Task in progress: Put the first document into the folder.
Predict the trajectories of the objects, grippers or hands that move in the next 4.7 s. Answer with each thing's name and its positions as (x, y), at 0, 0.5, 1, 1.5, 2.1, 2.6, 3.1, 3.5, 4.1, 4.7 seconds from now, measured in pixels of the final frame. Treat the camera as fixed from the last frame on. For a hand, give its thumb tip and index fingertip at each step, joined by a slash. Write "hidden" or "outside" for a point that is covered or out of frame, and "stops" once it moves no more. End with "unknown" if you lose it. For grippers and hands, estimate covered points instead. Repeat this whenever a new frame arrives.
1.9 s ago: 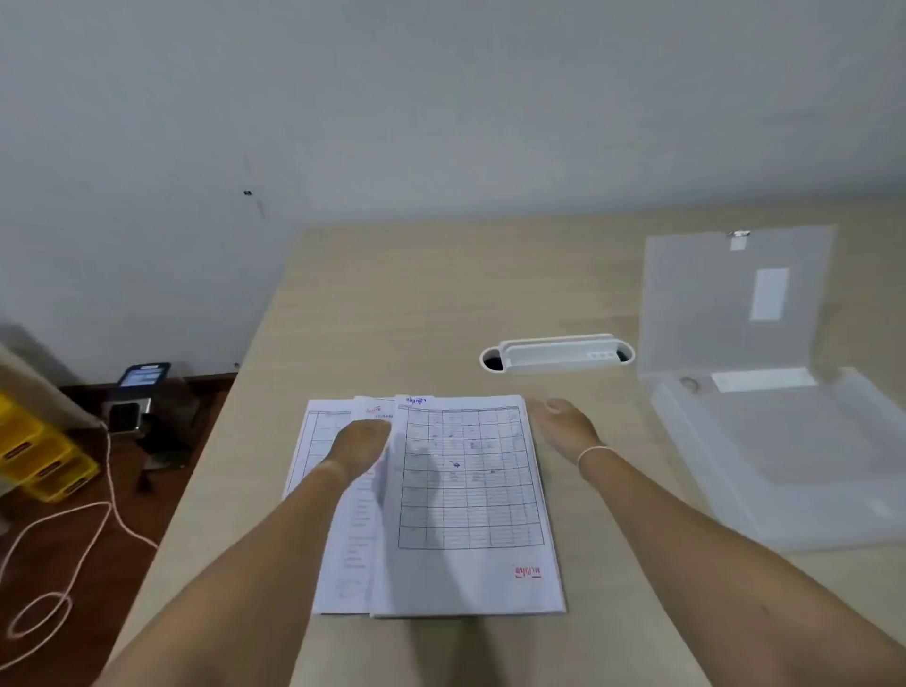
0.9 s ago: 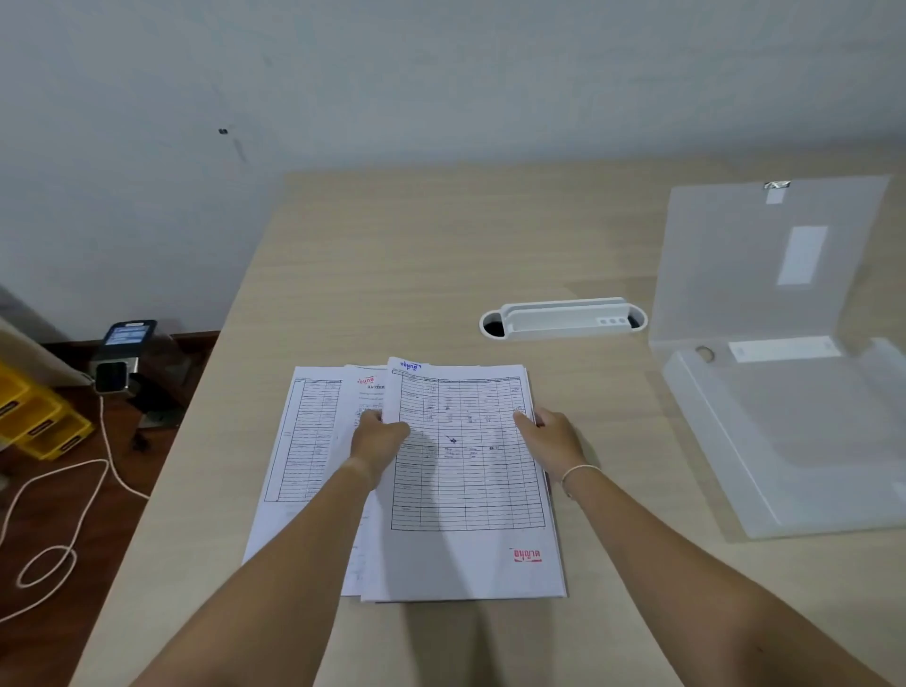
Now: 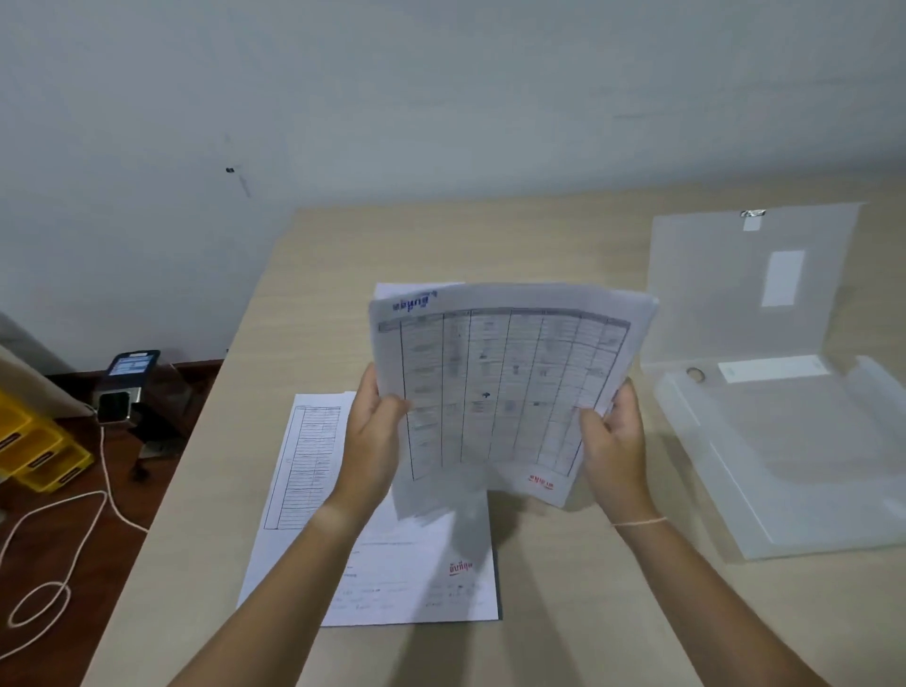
paper stack with table and red note: (498, 390) (492, 405) (476, 428) (519, 394) (523, 432) (713, 318) (870, 279) (773, 287) (754, 319) (766, 339)
left hand: (407, 399)/(421, 368) (415, 414)/(413, 373) (410, 369)/(413, 383) (411, 383)/(417, 369) (439, 457)/(433, 441) (582, 354)/(580, 333) (759, 315)/(761, 296) (700, 314)/(699, 304) (694, 338)/(681, 331) (676, 323)/(690, 312)
right hand: (577, 407)/(577, 380) (571, 453)/(556, 426) (589, 372)/(552, 363) (637, 383)/(633, 357) (602, 468)/(608, 455) (777, 352)/(768, 331) (896, 304)/(884, 288) (816, 312)/(803, 301) (808, 340)/(788, 332) (818, 359)/(794, 352)

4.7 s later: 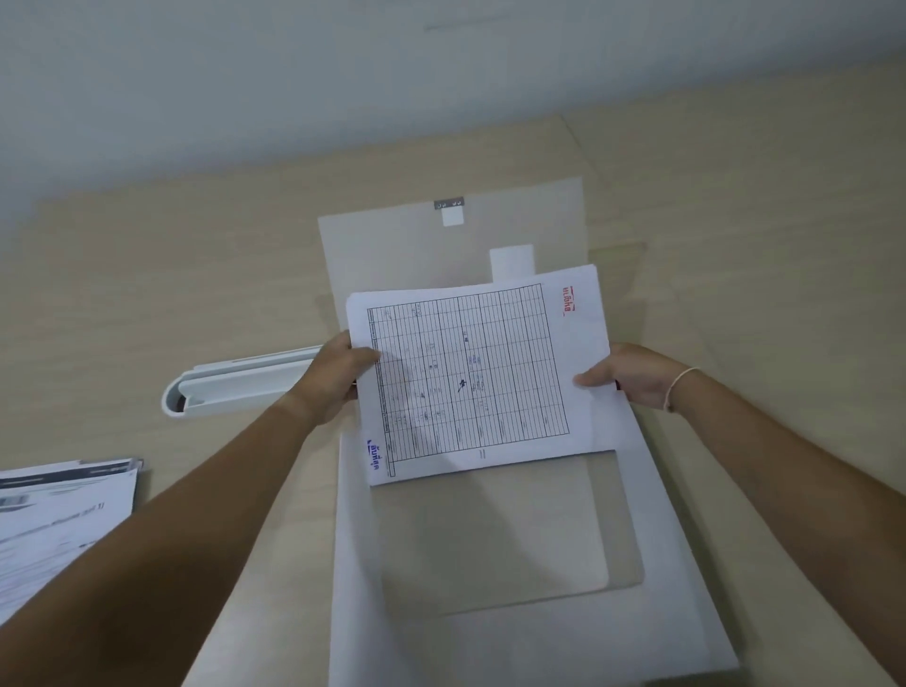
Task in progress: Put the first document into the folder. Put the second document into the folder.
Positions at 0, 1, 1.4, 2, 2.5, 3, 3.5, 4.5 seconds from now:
paper stack with table and red note: (481, 374) (487, 504) (485, 517) stops
paper stack with text form: (57, 527) (57, 527) (57, 527) (57, 527) (57, 527) (175, 568) (163, 553) (152, 414)
left hand: (377, 355)/(393, 339) (377, 418)/(385, 420) (365, 396)/(355, 419) (187, 422)/(183, 448) outside outside outside outside
right hand: (575, 384)/(561, 369) (579, 376)/(590, 401) (578, 368)/(607, 397) (451, 399)/(469, 408) (105, 539)/(146, 514) (47, 642)/(118, 557) (44, 599)/(132, 534) (33, 552)/outside

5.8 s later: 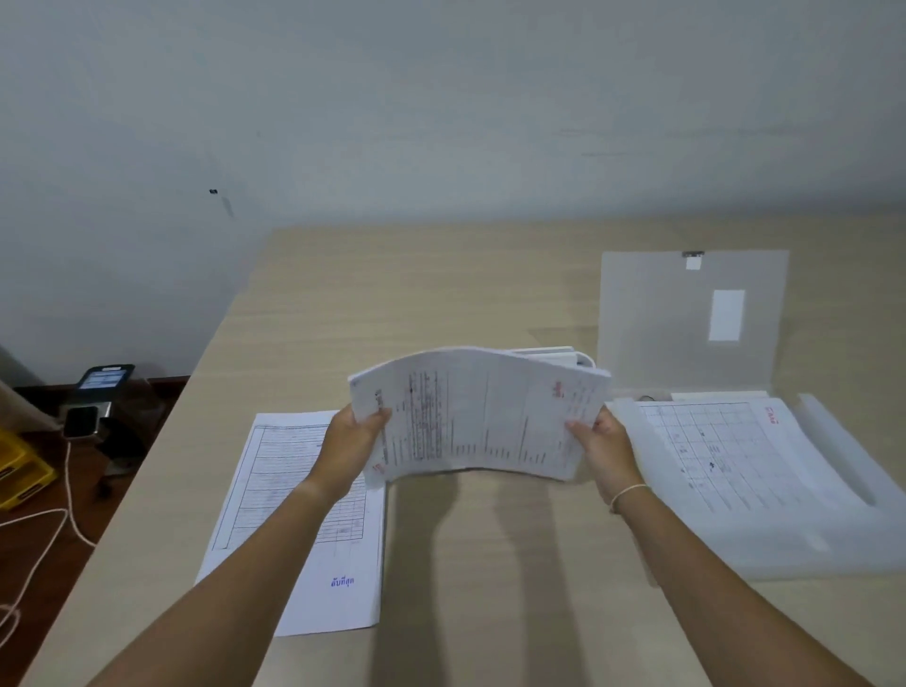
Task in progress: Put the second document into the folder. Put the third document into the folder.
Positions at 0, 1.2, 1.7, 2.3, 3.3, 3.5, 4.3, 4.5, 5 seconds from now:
paper stack with text form: (477, 414) (709, 318) (684, 329) (683, 367) (709, 467) (720, 478) (724, 469) stops
left hand: (386, 409)/(393, 407) (633, 329)/(650, 318) (625, 334)/(637, 329) (631, 377)/(643, 368) (632, 392)/(633, 384) (631, 398)/(630, 408) (611, 363)/(598, 370) (571, 363)/(559, 366) (312, 434)/(304, 429)
right hand: (571, 424)/(562, 413) (808, 338)/(804, 317) (772, 348)/(758, 333) (778, 381)/(760, 367) (781, 389)/(773, 391) (780, 396)/(808, 405) (763, 373)/(746, 367) (722, 370)/(706, 363) (470, 427)/(472, 417)

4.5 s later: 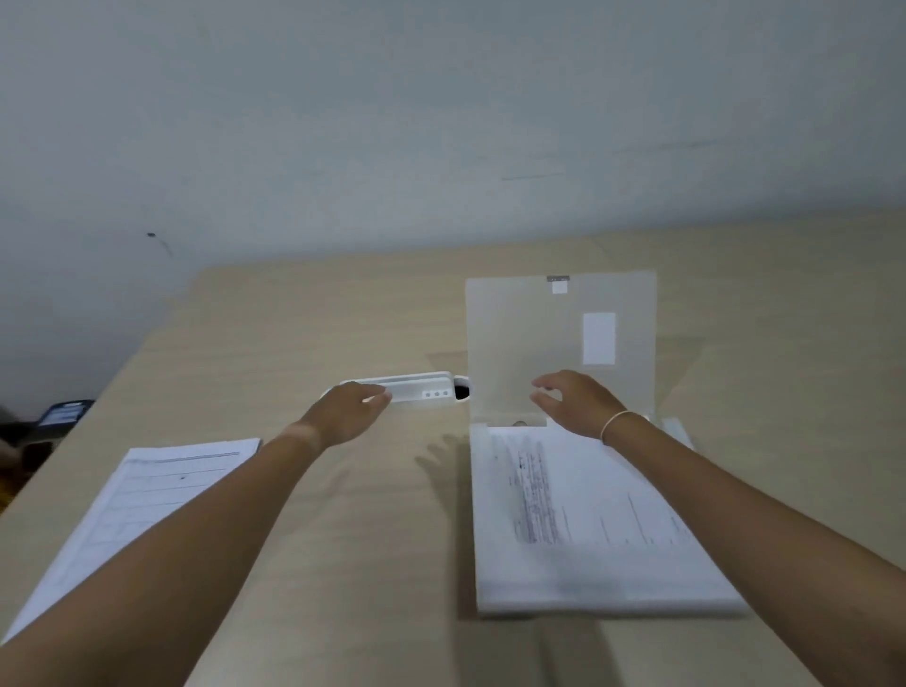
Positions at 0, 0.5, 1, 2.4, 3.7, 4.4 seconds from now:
paper stack with table and blue note: (139, 510) (139, 510) (234, 547) (259, 507) (306, 470) (306, 388)
left hand: (385, 392)/(387, 395) (132, 471)/(140, 465) (69, 521)/(86, 530) (89, 493)/(106, 474) (108, 434)/(108, 434) (77, 396)/(75, 401)
right hand: (533, 393)/(534, 385) (284, 459)/(304, 448) (187, 522)/(214, 504) (219, 511)/(224, 488) (261, 417)/(255, 410) (286, 376)/(294, 366)

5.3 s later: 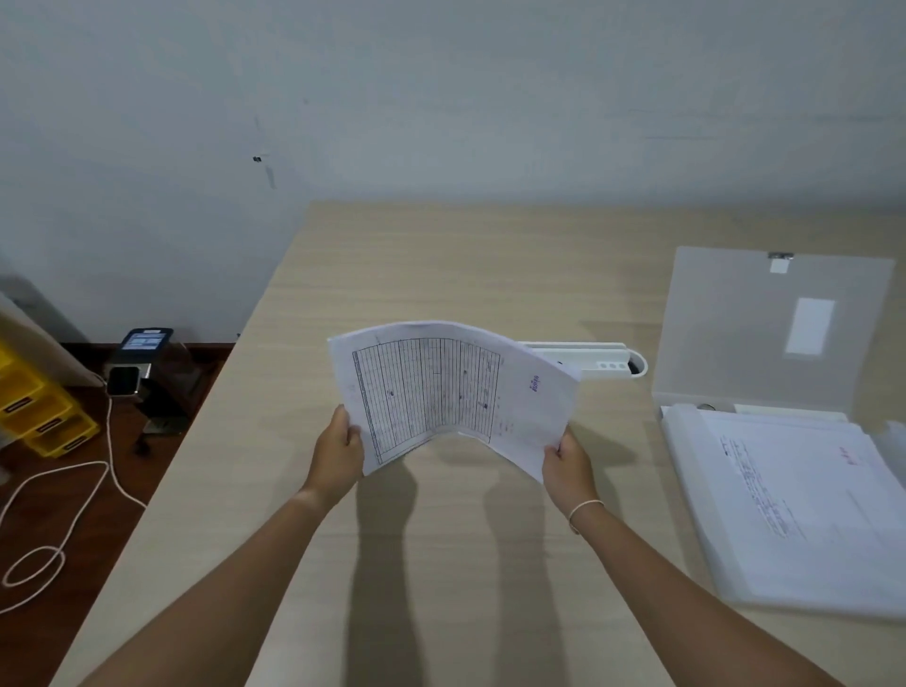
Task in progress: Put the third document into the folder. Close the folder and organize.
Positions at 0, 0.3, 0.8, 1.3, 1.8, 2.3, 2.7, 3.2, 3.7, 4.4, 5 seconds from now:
paper stack with table and blue note: (456, 390) (534, 380) (811, 336) (817, 330) (805, 358) (806, 371) (802, 400) (812, 472) (815, 494) (815, 494) hidden
translucent plastic box folder: (781, 432) (781, 432) (781, 432) (781, 432) (781, 432) (781, 432) (781, 432) (781, 432) (781, 432) (852, 462) (868, 519)
left hand: (351, 427)/(362, 424) (402, 396)/(427, 384) (637, 352)/(651, 339) (682, 343)/(691, 335) (682, 370)/(699, 362) (686, 382)/(698, 376) (684, 365)/(692, 361) (680, 396)/(691, 382) (679, 372)/(677, 385) (690, 327)/(712, 351) (768, 504)/(732, 509)
right hand: (553, 452)/(535, 429) (636, 418)/(610, 398) (883, 384)/(857, 358) (868, 378)/(851, 352) (873, 404)/(847, 382) (875, 419)/(855, 400) (876, 420)/(847, 410) (876, 416)/(837, 411) (853, 394)/(836, 386) outside outside

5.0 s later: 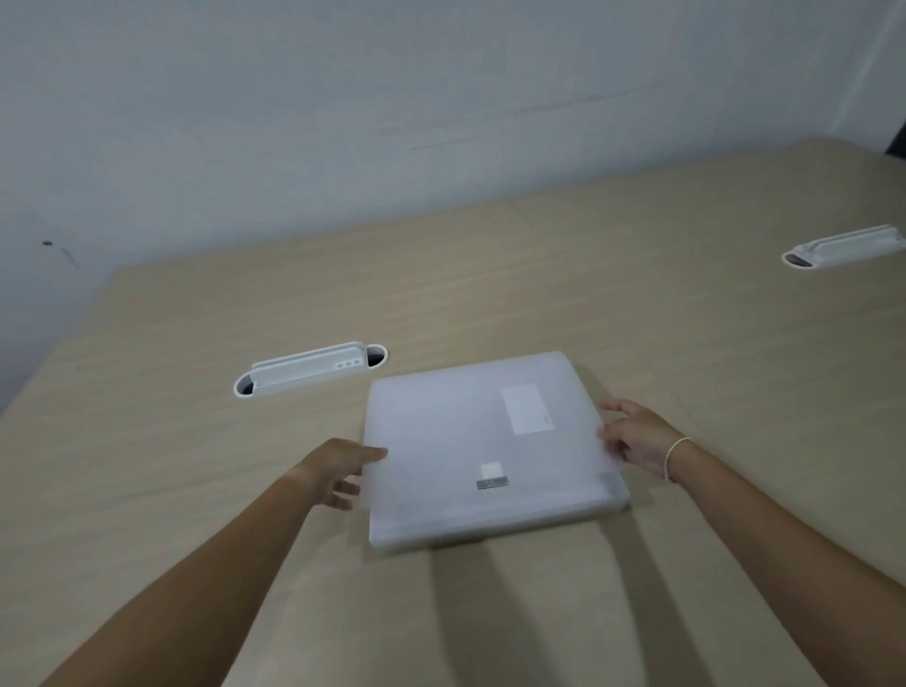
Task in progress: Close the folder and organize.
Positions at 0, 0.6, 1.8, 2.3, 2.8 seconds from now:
translucent plastic box folder: (488, 446) (488, 462) (481, 455) (335, 439) (263, 431)
left hand: (387, 456)/(377, 468) (388, 485)/(378, 489) (390, 486)/(388, 466) (250, 475)/(258, 443) (202, 470)/(213, 442)
right hand: (604, 441)/(600, 412) (562, 454)/(593, 413) (537, 447)/(595, 418) (415, 442)/(460, 406) (354, 433)/(397, 397)

